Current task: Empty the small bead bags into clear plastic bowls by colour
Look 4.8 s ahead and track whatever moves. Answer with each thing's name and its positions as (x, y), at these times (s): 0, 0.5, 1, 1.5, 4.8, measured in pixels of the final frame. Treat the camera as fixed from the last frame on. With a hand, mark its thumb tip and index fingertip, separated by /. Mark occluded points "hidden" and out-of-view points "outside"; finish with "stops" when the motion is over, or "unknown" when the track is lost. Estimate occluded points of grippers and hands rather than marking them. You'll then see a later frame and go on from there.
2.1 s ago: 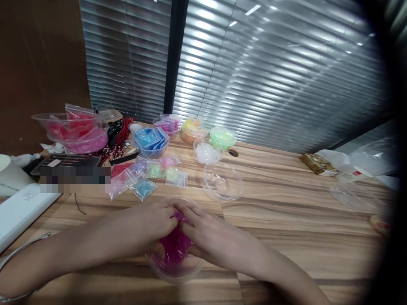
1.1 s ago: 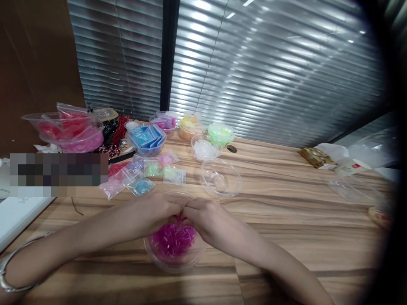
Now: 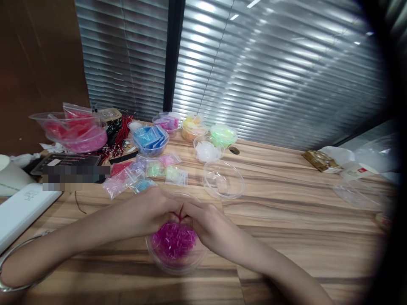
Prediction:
small zip bag of magenta beads: (181, 220) (181, 218) (183, 218) (182, 225) (185, 205)
left hand: (180, 215)/(193, 224) (182, 212)/(193, 227) (186, 217)/(193, 228) (183, 226)/(203, 231) unknown
right hand: (193, 219)/(181, 225) (194, 219)/(185, 229) (203, 220)/(196, 231) (185, 228)/(187, 235) (197, 206)/(187, 207)

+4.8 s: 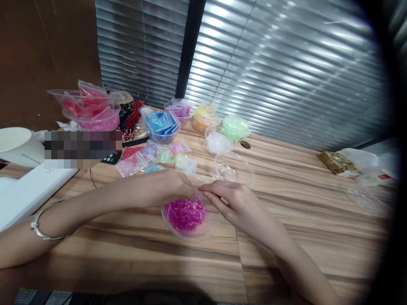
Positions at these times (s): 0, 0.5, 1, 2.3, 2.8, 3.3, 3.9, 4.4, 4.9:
small zip bag of magenta beads: (180, 109) (180, 109) (180, 109) (180, 109) (186, 136) (195, 181) (195, 190) (199, 200) (200, 209)

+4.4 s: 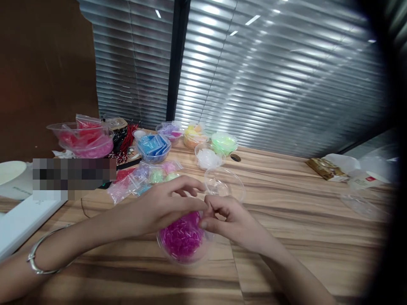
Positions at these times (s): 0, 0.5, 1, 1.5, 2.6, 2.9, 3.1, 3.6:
small zip bag of magenta beads: (191, 220) (191, 230) (191, 221) (189, 214) (195, 224) (199, 225) (203, 220) (205, 221)
left hand: (192, 210)/(211, 206) (187, 219)/(206, 226) (205, 234)/(201, 210) (199, 222)/(207, 199) unknown
right hand: (196, 224)/(209, 226) (204, 212)/(215, 227) (203, 212)/(211, 224) (210, 205)/(222, 221) (203, 244)/(194, 215) (204, 241)/(199, 215) (204, 233)/(200, 212) (209, 233)/(198, 207)

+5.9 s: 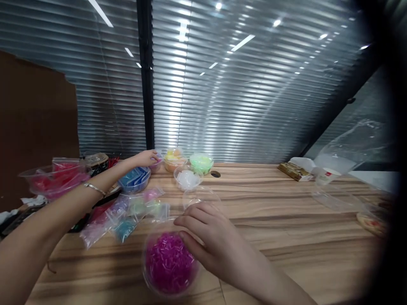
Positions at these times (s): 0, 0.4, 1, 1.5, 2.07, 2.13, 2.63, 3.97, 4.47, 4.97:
small zip bag of magenta beads: hidden (158, 150) (168, 205) (155, 218) (158, 215) (158, 214) (155, 223) (160, 222) (159, 232) (156, 230)
right hand: (182, 234)/(173, 231) (185, 226)/(179, 224) (172, 226)/(181, 221) (173, 235)/(175, 244) (177, 229)/(184, 244) (177, 229)/(184, 243) (185, 239)/(192, 247) unknown

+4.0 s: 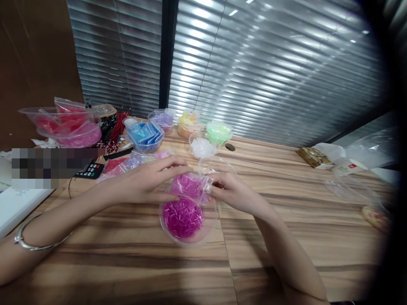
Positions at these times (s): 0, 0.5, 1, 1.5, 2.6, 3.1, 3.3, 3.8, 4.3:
small zip bag of magenta beads: (189, 186) (185, 195) (182, 192) (179, 199) (190, 201) (189, 196) (189, 199) (187, 202) (186, 195)
left hand: (177, 197)/(193, 173) (175, 204)/(189, 184) (169, 195)/(189, 173) (172, 200)/(197, 182) (186, 206)/(182, 207) (183, 196)/(176, 202) (181, 200)/(178, 204) (181, 196)/(175, 201) (180, 182)/(170, 188)

